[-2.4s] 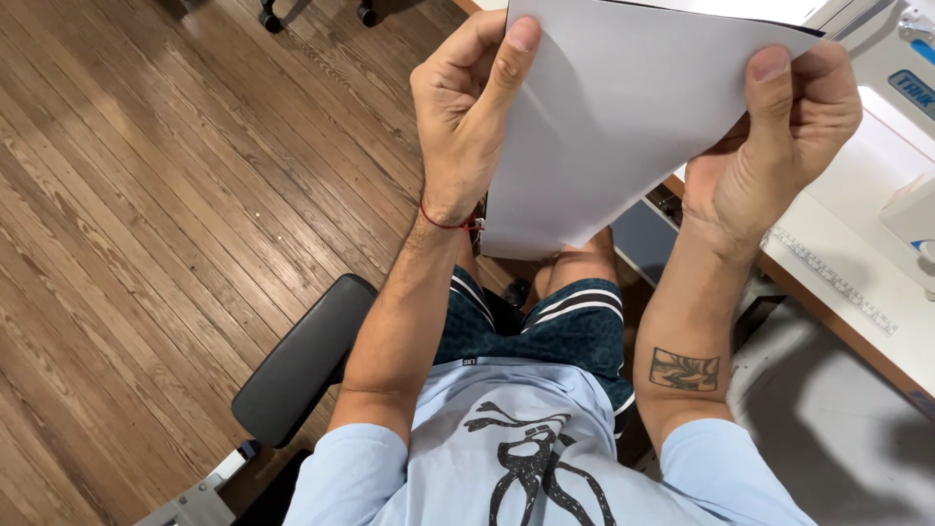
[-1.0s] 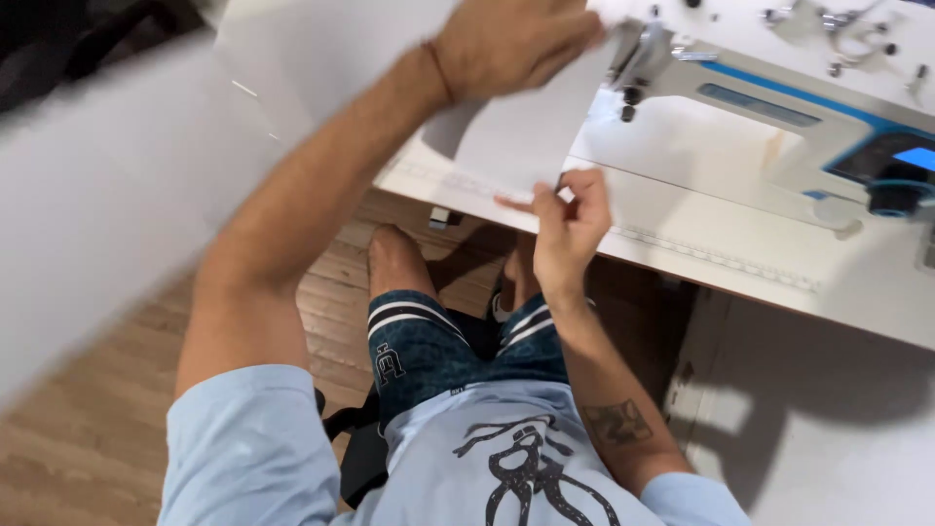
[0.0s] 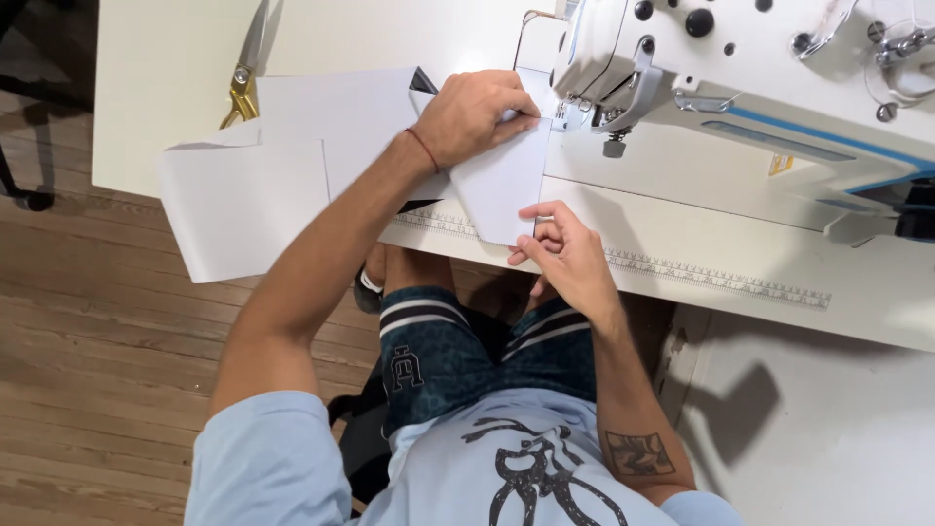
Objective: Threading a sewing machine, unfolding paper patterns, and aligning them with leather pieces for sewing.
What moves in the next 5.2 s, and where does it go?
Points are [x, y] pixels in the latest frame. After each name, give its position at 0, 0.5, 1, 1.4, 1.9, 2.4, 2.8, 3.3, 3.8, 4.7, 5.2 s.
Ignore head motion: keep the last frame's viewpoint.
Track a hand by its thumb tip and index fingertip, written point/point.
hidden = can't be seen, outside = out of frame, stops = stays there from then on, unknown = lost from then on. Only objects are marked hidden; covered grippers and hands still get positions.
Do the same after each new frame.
white and black leather strip: [358, 158] [360, 142] [359, 139] [359, 138] [361, 137] [361, 135] [364, 126] [359, 131] [363, 140] [358, 138] [358, 149]
left hand: [538, 121]/[530, 119] [541, 121]/[536, 117] [551, 113]/[536, 109] [551, 110]/[530, 106] [550, 107]/[530, 104] [553, 104]/[533, 102] [547, 176]/[529, 130] [525, 199]/[538, 121] [529, 196]/[529, 137] [530, 196]/[531, 135] [531, 206]/[539, 138]
right hand: [520, 237]/[521, 221] [518, 236]/[525, 220] [523, 226]/[532, 209] [524, 224]/[534, 207] [528, 222]/[534, 203] [527, 220]/[534, 203] [527, 220]/[534, 202] [609, 129]/[619, 105] [637, 116]/[629, 113] unknown

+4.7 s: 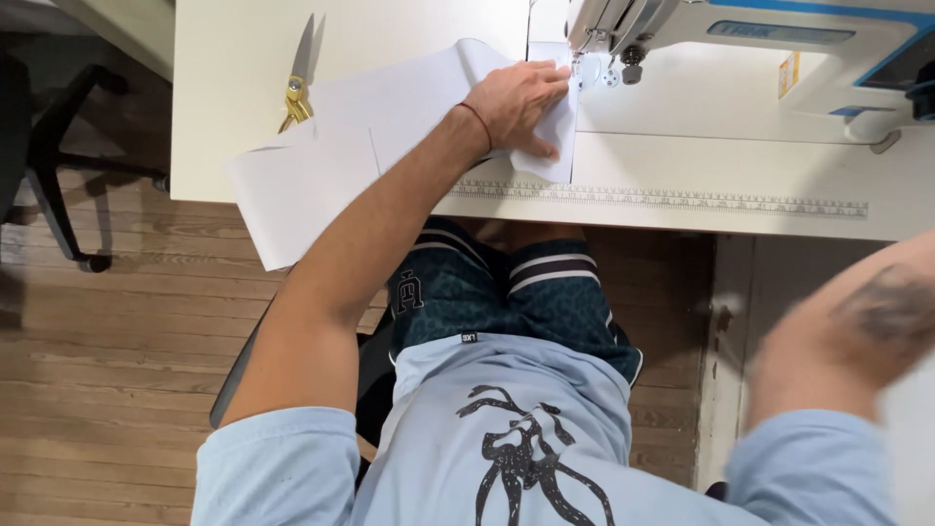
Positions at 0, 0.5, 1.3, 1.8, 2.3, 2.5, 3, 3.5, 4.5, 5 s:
left hand: [558, 157]/[552, 104] [561, 167]/[558, 105] [557, 165]/[555, 107] [555, 168]/[561, 92] [554, 170]/[556, 99] [555, 169]/[559, 97] [556, 170]/[559, 97] [555, 169]/[558, 94] [550, 173]/[561, 82] [552, 164]/[564, 68]

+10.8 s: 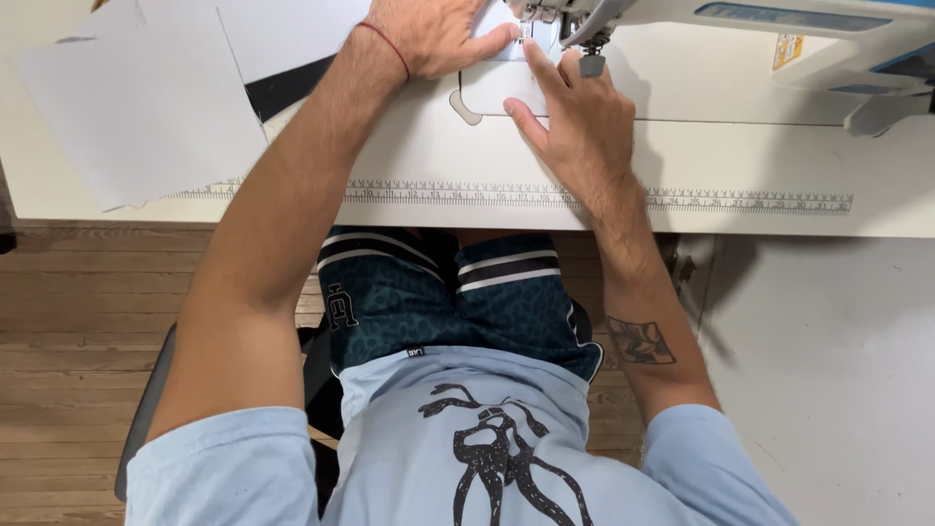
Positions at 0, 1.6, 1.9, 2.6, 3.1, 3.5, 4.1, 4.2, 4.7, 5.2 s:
white and black leather strip: [256, 66] [250, 47] [256, 48] outside outside outside outside outside [140, 77] [156, 54]
gold-handled scissors: [99, 4] [99, 4] [99, 4] outside outside [432, 225] [552, 392] [559, 412] [461, 182] [412, 46]
right hand: [510, 102]/[538, 46] [771, 145]/[806, 122] [356, 109]/[349, 84] outside outside [444, 290]/[435, 279] [571, 350]/[540, 388] [563, 379]/[525, 386] [464, 237]/[453, 247] [423, 65]/[408, 106]

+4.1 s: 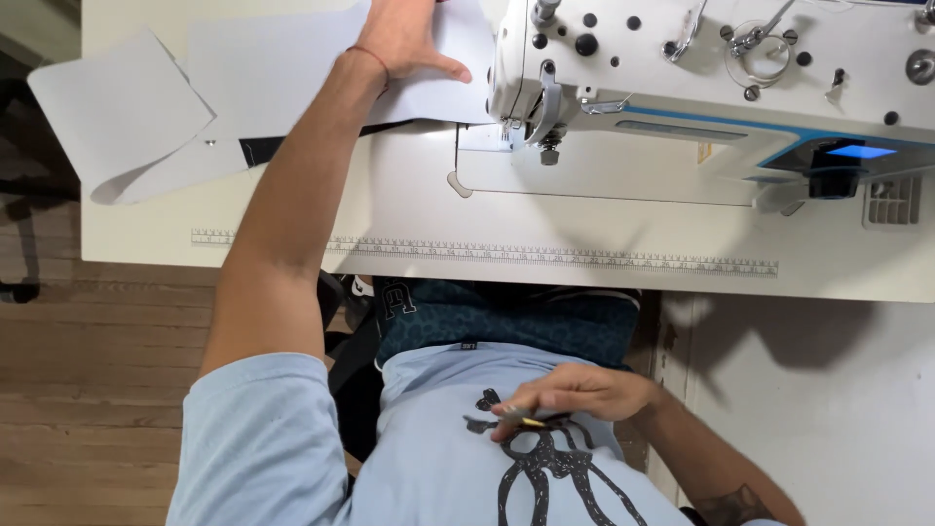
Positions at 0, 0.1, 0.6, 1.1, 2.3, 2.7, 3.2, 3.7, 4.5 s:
white and black leather strip: [278, 91] [263, 101] [206, 159] [225, 144] [258, 145] [238, 149] [327, 175] [439, 225] [445, 206]
gold-handled scissors: [523, 421] [529, 441] [455, 247] [426, 148] [691, 168] [681, 149] stops
left hand: [469, 89]/[438, 5] [456, 65]/[424, 16] [326, 43]/[313, 23] [318, 47]/[313, 40] [157, 192]/[86, 199] [138, 188]/[103, 203] [359, 243]/[363, 216] [437, 243]/[444, 174] [494, 254]/[488, 212]
right hand: [540, 387]/[516, 424] [536, 418]/[501, 418] [455, 292]/[446, 301] [428, 160]/[415, 188] [672, 209]/[702, 176] [554, 233]/[567, 183] [455, 226]/[501, 190] [692, 246]/[779, 274] [591, 210]/[659, 192]

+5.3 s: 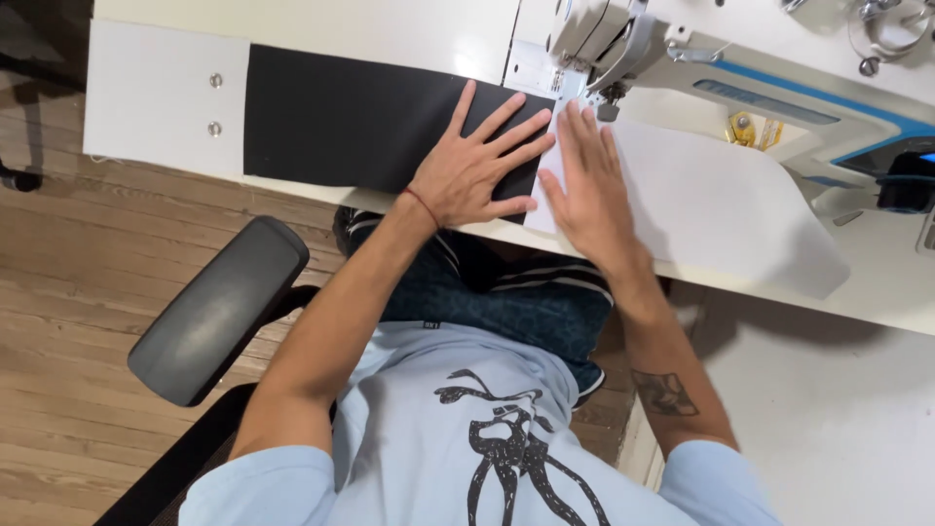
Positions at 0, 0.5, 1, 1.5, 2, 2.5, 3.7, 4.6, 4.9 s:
white and black leather strip: [475, 150] [475, 136] [473, 133] [477, 135] [477, 130] [475, 130] [485, 132] [465, 132] [459, 129]
left hand: [540, 204]/[557, 132] [541, 176]/[548, 105] [542, 182]/[555, 99] [543, 179]/[558, 98] [544, 177]/[558, 94] [546, 176]/[559, 94] [535, 173]/[551, 91] stops
right hand: [544, 172]/[561, 118] [530, 170]/[554, 109] [532, 172]/[557, 104] [535, 168]/[562, 98] [535, 168]/[559, 97] [536, 165]/[562, 96] [804, 196]/[815, 194] [782, 207]/[788, 200] [781, 207]/[781, 202]

